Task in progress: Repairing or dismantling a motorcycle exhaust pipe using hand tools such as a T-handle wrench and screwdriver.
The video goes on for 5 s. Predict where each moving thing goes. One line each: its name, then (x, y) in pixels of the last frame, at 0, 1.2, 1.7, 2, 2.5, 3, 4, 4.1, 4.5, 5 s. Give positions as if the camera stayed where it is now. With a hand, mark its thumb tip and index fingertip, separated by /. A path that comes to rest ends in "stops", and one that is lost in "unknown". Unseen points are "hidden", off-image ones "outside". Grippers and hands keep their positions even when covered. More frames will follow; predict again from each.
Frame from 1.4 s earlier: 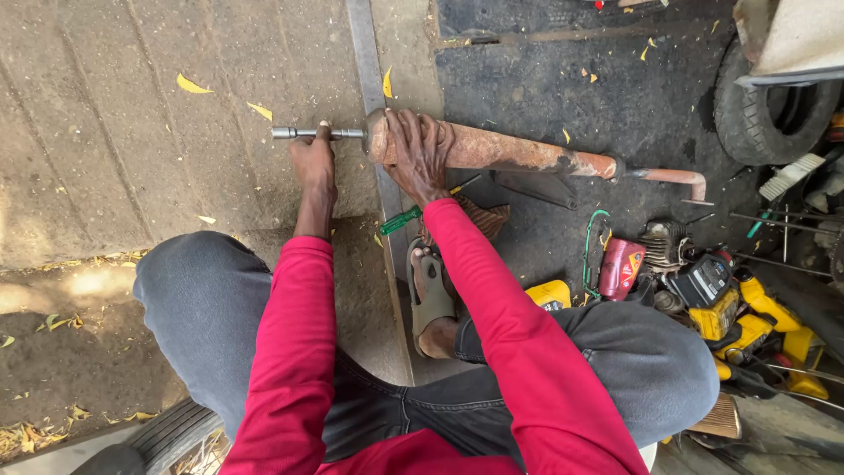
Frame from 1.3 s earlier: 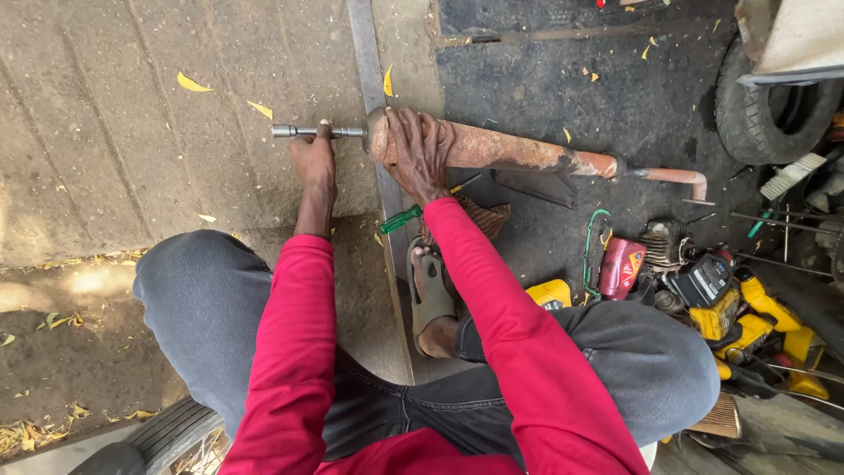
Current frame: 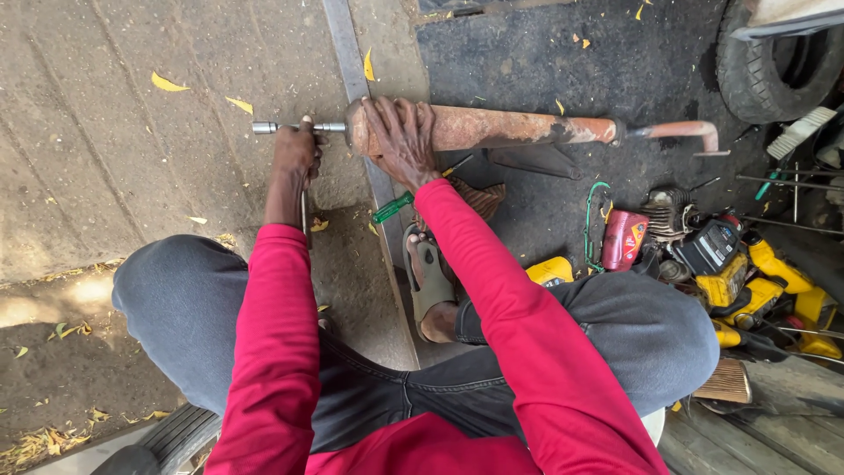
rusty motorcycle exhaust pipe: (521, 128) (516, 135) (513, 133) (516, 138) (510, 134) (513, 135) (525, 122) (520, 122) (524, 110) (515, 108)
chrome T-handle socket wrench: (299, 131) (296, 126) (291, 124) (291, 126) (275, 126) (269, 125) (292, 104) (289, 112) (302, 97) (310, 86)
left hand: (309, 122)/(326, 143) (308, 114)/(320, 137) (302, 115)/(304, 128) (304, 116)/(301, 128) (293, 115)/(283, 115) (288, 120)/(274, 123) (311, 98)/(295, 116) (308, 102)/(293, 118) (315, 90)/(314, 109) (312, 82)/(318, 97)
right hand: (373, 164)/(368, 97) (366, 157)/(361, 91) (363, 153)/(359, 88) (356, 162)/(355, 91) (340, 144)/(344, 88) (353, 125)/(341, 89) (362, 118)/(354, 68) (367, 120)/(359, 68) (357, 141)/(334, 76) (360, 131)/(355, 48)

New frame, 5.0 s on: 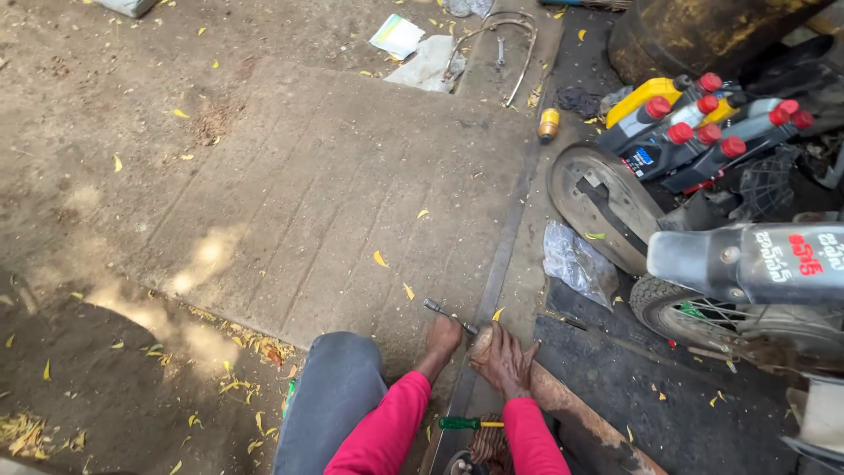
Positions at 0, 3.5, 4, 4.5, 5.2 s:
rusty motorcycle exhaust pipe: (591, 422) hidden hidden hidden (535, 365)
chrome T-handle socket wrench: (451, 318) hidden hidden (464, 302) (449, 313)

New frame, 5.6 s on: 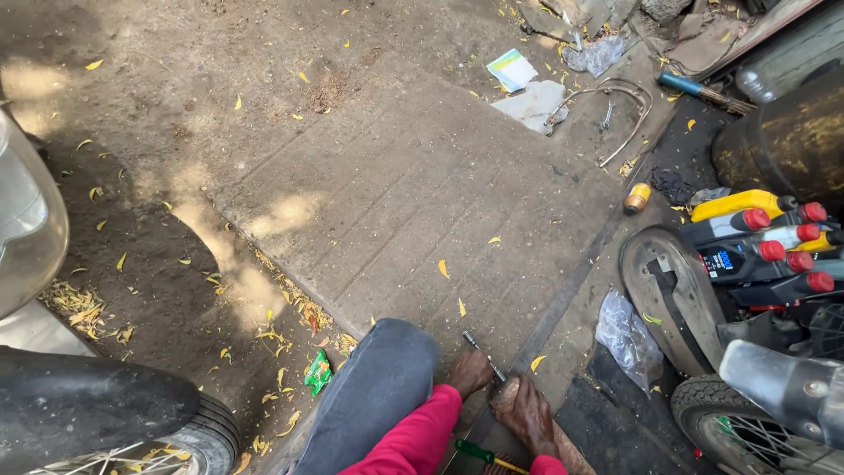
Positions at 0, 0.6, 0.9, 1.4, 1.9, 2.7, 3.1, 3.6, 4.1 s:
rusty motorcycle exhaust pipe: (574, 459) (582, 468) outside (580, 469) outside outside outside (510, 381) (495, 373)
chrome T-handle socket wrench: (483, 356) (479, 331) (525, 306) (493, 273) (500, 273) (504, 288) (504, 290) (512, 303) (502, 299)
left hand: (489, 364)/(482, 366) (485, 336)/(481, 343) (530, 308)/(517, 320) (501, 277)/(491, 291) (510, 277)/(501, 297) (502, 288)/(492, 306) (497, 290)/(488, 309) (518, 304)/(505, 323) (507, 308)/(503, 322)
right hand: (495, 413)/(524, 370) (493, 407)/(522, 370) (500, 406)/(524, 365) outside/(599, 450) outside outside outside/(576, 463) (510, 402)/(535, 381) outside

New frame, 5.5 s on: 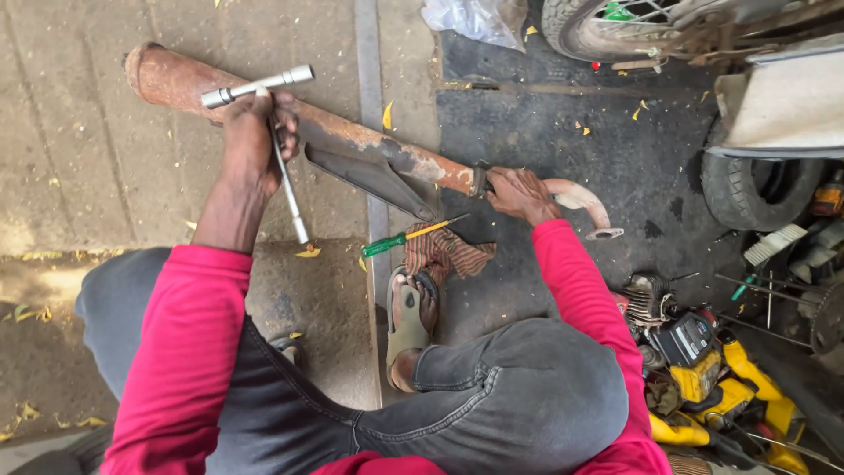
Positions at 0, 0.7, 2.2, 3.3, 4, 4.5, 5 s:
rusty motorcycle exhaust pipe: (363, 142) (352, 148) (342, 147) (356, 154) (354, 153) (354, 154) (364, 153)
chrome T-handle socket wrench: (264, 103) (239, 115) (356, 176) (375, 181) (373, 183) (378, 172) (382, 192)
left hand: (263, 92)/(292, 102) (241, 114)/(252, 105) (354, 171)/(361, 173) (371, 172)/(376, 173) (362, 187)/(355, 166) (373, 164)/(379, 163) (382, 173)/(392, 179)
right hand: (487, 195)/(490, 182) (486, 191)/(484, 170) (450, 205)/(450, 186) (467, 208)/(473, 178) (466, 208)/(471, 180) (465, 209)/(470, 182) (411, 237)/(398, 227)

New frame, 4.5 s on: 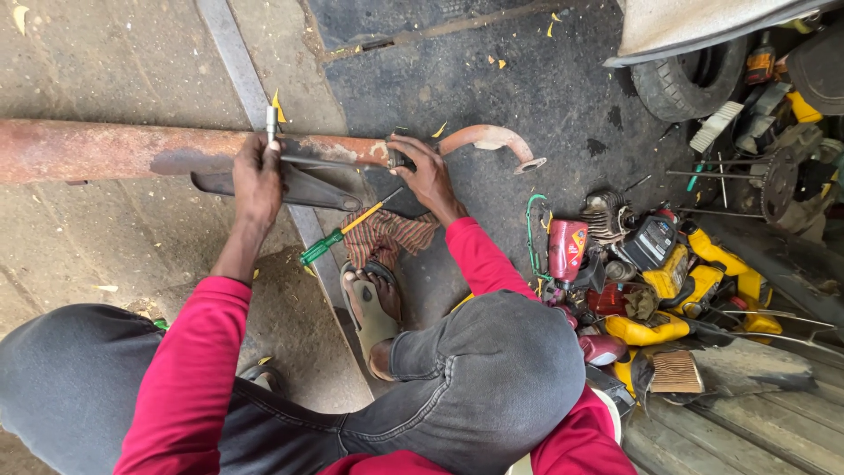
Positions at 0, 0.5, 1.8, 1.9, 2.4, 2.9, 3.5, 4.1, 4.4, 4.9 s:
rusty motorcycle exhaust pipe: (224, 152) (225, 150) (225, 150) (225, 150) (225, 150) (241, 145) (243, 150) (247, 152) (245, 161) (238, 156)
chrome T-handle socket wrench: (286, 158) (293, 179) (367, 177) (367, 176) (366, 179) (367, 175) (369, 165) stops
left hand: (277, 151)/(285, 148) (285, 160)/(301, 163) (331, 181)/(332, 156) (333, 176)/(327, 151) (321, 180)/(326, 153) (278, 152)/(292, 124) (285, 152)/(292, 123) (289, 151)/(293, 119) (303, 165)/(279, 123) (302, 170)/(278, 128)
right hand: (394, 172)/(390, 142) (339, 219)/(324, 212) (366, 222)/(362, 216) (367, 220)/(363, 214) (367, 218)/(362, 217) (370, 211)/(362, 217) (374, 202)/(366, 205) (380, 195)/(370, 201) (371, 199)/(377, 207) (374, 201)/(379, 205)

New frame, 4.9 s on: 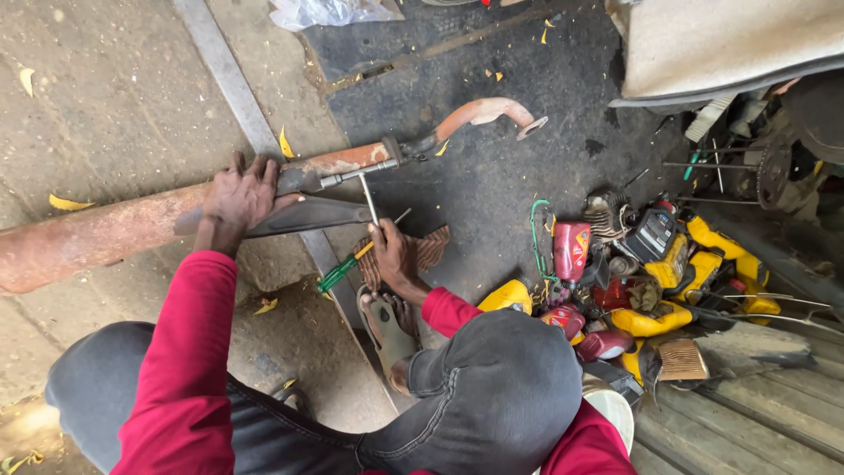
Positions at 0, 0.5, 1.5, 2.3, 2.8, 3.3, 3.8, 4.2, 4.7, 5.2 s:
left hand: (301, 200)/(276, 159) (300, 200)/(276, 159) (294, 192)/(268, 156) (294, 188)/(267, 151) (296, 188)/(268, 151) (296, 187)/(269, 150) (296, 189)/(270, 152) (298, 191)/(274, 151) (318, 199)/(338, 177) (320, 195)/(333, 174)
right hand: (372, 228)/(377, 231) (373, 227)/(381, 234) (369, 230)/(365, 242) (370, 207)/(368, 219) (371, 209)/(365, 216) (373, 201)/(371, 206) (376, 198)/(372, 207) (377, 205)/(378, 190) (374, 222)/(370, 213) (370, 222)/(364, 221)

